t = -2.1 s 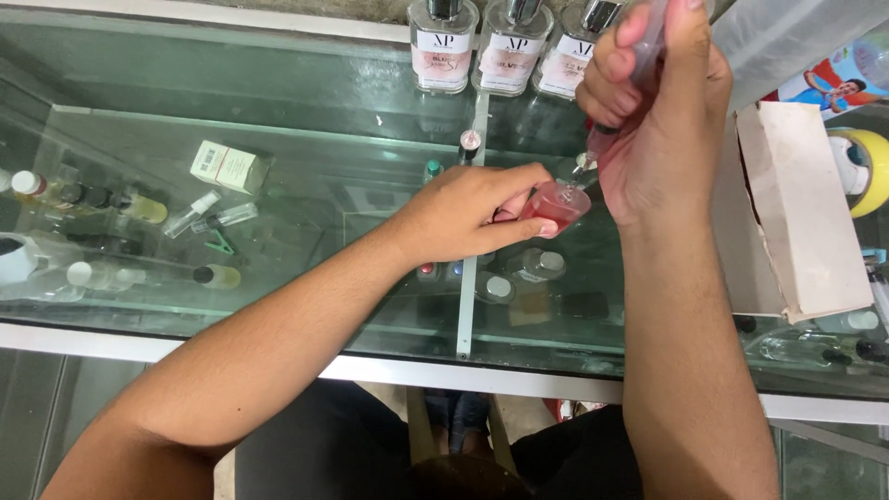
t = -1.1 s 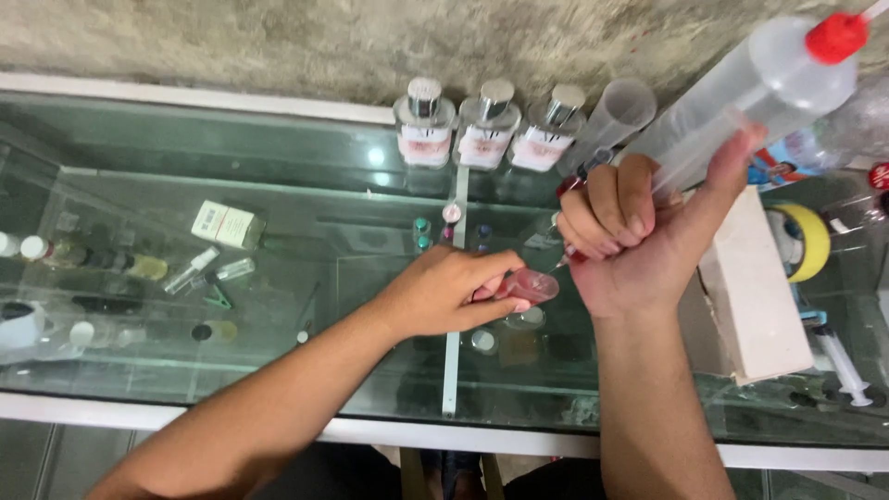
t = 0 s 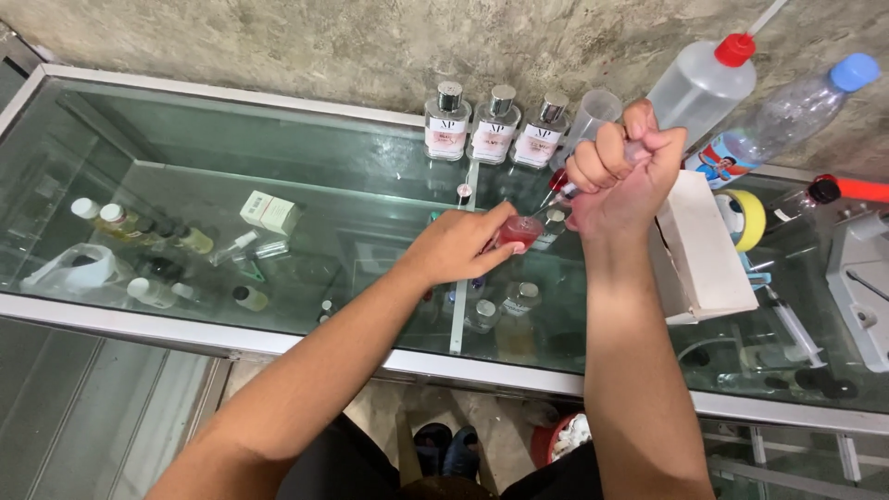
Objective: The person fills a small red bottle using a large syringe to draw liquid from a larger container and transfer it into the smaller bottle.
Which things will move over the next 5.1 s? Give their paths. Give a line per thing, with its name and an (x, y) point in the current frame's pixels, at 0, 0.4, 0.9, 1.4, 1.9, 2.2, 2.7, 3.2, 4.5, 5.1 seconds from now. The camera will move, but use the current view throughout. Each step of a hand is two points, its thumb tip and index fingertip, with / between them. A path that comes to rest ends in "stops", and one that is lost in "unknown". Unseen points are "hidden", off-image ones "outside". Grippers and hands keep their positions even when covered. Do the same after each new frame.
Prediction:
large clear syringe with needle: (600, 169) (654, 176) (607, 315) (561, 336) (594, 335) (607, 320) (590, 324) (584, 312) (564, 310) (532, 301)
small uncapped red bottle: (517, 233) (514, 241) (503, 264) stops
left hand: (515, 249)/(509, 226) (514, 261)/(510, 237) (513, 294)/(531, 305) (559, 256)/(572, 295) (589, 264)/(601, 306) (605, 273)/(619, 313) (588, 266)/(596, 306) (581, 261)/(606, 308) (572, 328)/(585, 311) (464, 284)/(459, 286)
right hand: (654, 130)/(639, 135) (694, 170)/(677, 162) (608, 361)/(599, 362) (560, 376)/(546, 373) (594, 372)/(585, 368) (596, 360)/(583, 358) (590, 371)/(581, 365) (580, 357)/(570, 353) (547, 344)/(550, 329) (530, 324)/(538, 310)

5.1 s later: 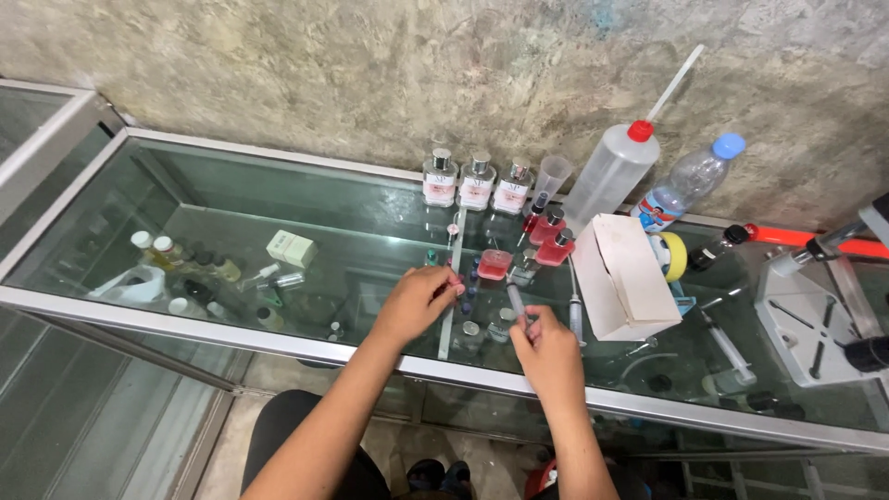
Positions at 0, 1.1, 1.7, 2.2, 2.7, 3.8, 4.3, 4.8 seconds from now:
large clear syringe with needle: (518, 307) (514, 306) (504, 302) (500, 300) (505, 299) (587, 202) (551, 179) (534, 184)
small uncapped red bottle: (495, 264) (495, 264) (495, 264) (495, 264) (495, 264) (475, 250) (476, 250) (483, 254)
left hand: (459, 289)/(455, 291) (456, 286)/(449, 288) (447, 277)/(440, 281) (445, 278)/(439, 281) (451, 228)/(454, 235) (486, 270)/(478, 262) (486, 274)/(491, 256) (494, 281)/(477, 270)
right hand: (517, 326)/(524, 316) (509, 323)/(521, 308) (496, 316)/(510, 303) (493, 315)/(506, 300) (497, 315)/(510, 299) (608, 183)/(602, 183) (581, 159)/(562, 160) (554, 165)/(537, 170)

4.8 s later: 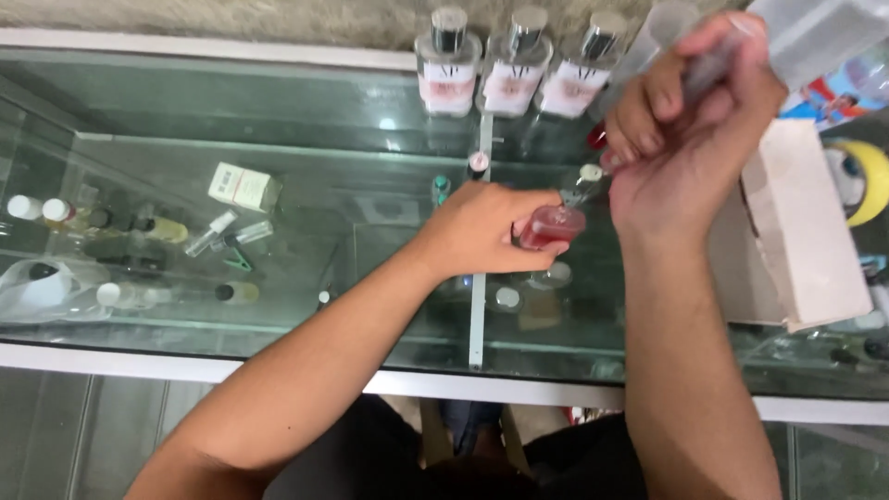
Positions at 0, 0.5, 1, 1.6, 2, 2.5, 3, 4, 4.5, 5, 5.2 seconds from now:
large clear syringe with needle: (678, 97) (617, 117) (645, 129) (685, 125) (672, 128) (636, 113) (634, 121) (693, 120) (734, 149) (818, 296) (679, 351)
small uncapped red bottle: (550, 228) (553, 233) (548, 230) (543, 219) (538, 216) (536, 226) (540, 225) (536, 217) (533, 220) (530, 239) (526, 237)
left hand: (558, 250)/(529, 233) (559, 260)/(524, 241) (553, 254)/(522, 237) (552, 241)/(522, 228) (545, 238)/(516, 224) (545, 248)/(518, 239) (545, 247)/(514, 236) (542, 241)/(517, 226) (537, 245)/(519, 233) (534, 273)/(514, 216) (533, 290)/(537, 289)
right hand: (747, 49)/(688, 59) (662, 47)/(646, 120) (764, 37)/(656, 123) (839, 42)/(718, 142) (758, 64)/(716, 116) (701, 67)/(671, 103) (705, 54)/(656, 99) (798, 42)/(721, 119) (807, 135)/(769, 137) (826, 362)/(837, 381) (669, 401)/(673, 407)

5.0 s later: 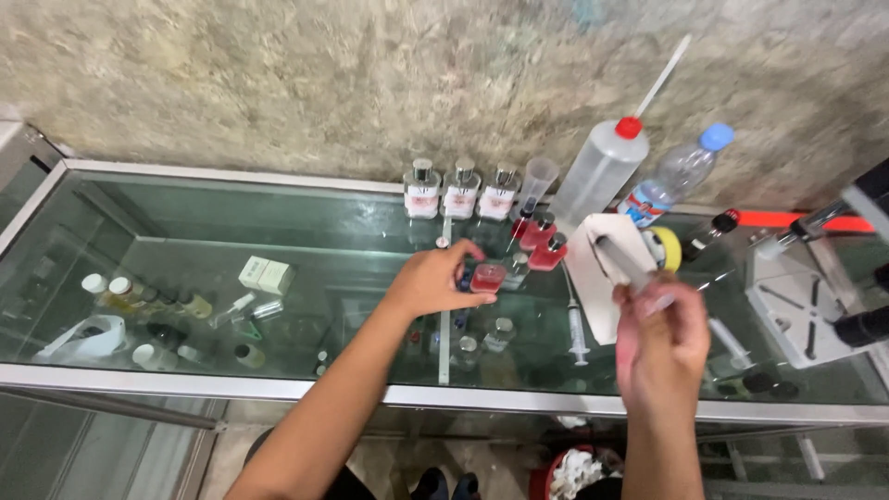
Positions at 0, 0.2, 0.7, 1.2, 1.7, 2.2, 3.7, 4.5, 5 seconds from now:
large clear syringe with needle: (625, 264) (575, 316) (531, 303) (559, 304) (556, 315) (534, 322) (422, 268) (422, 273) (428, 277)
left hand: (490, 298)/(475, 266) (486, 290)/(492, 304) (525, 243)/(533, 273) (542, 256)/(552, 292) (543, 270)/(552, 316) (532, 272)/(541, 304) (432, 268)/(423, 289) (430, 276)/(423, 294) (436, 277)/(426, 291)
right hand: (640, 301)/(646, 308) (577, 354)/(578, 354) (531, 343)/(528, 334) (545, 346)/(545, 334) (542, 358)/(542, 352) (528, 372)/(529, 363) unknown

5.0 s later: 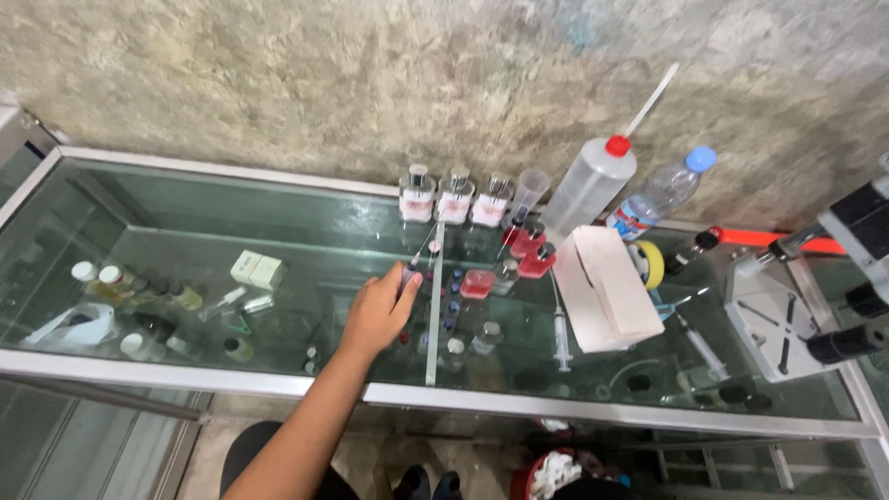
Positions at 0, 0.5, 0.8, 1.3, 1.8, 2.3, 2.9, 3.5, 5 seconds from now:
large clear syringe with needle: (407, 279) (413, 287) (414, 295) (419, 294) stops
left hand: (415, 279)/(405, 293) (423, 294)/(406, 301) (425, 299)/(409, 305) stops
right hand: (687, 398)/(673, 419) (483, 339)/(478, 338) (473, 351)/(472, 346) (482, 346)/(476, 342) (489, 342)/(483, 343) (491, 346)/(487, 349) (489, 342)/(484, 349) (490, 341)/(484, 349) (496, 339)/(485, 336)

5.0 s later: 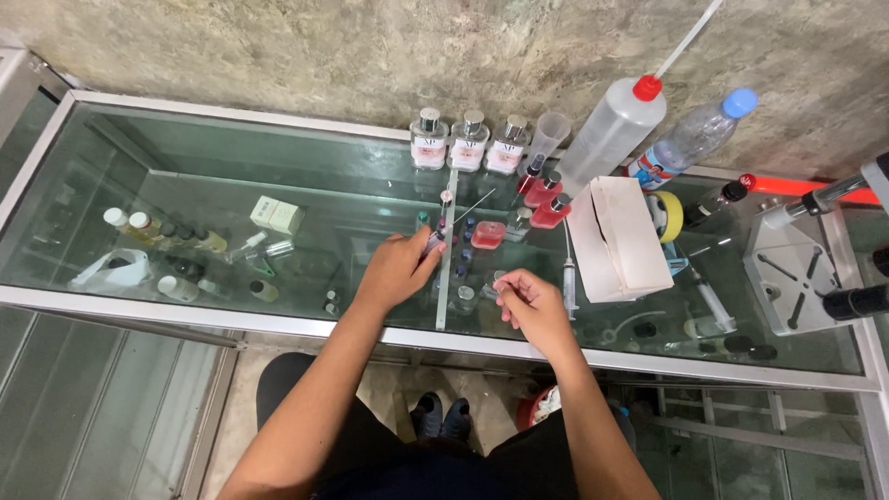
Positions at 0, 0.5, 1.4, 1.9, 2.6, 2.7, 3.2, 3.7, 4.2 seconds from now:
large clear syringe with needle: (432, 243) (429, 238) (428, 244) (429, 248) (506, 295) (550, 297) (513, 290) (505, 261) (507, 258)
left hand: (442, 248)/(427, 257) (438, 245)/(424, 254) (435, 255)/(427, 244) (437, 254)/(426, 254) (495, 294)/(522, 282) (487, 304)/(502, 274) (462, 257)/(453, 224) (505, 163)/(530, 145) (509, 167)/(520, 147)
right hand: (507, 292)/(497, 288) (509, 286)/(500, 291) (507, 294)/(494, 291) (499, 294)/(492, 289) (492, 331)/(505, 312) (522, 329)/(543, 309) (505, 315)/(506, 295) (495, 292)/(496, 273) (501, 285)/(506, 275)

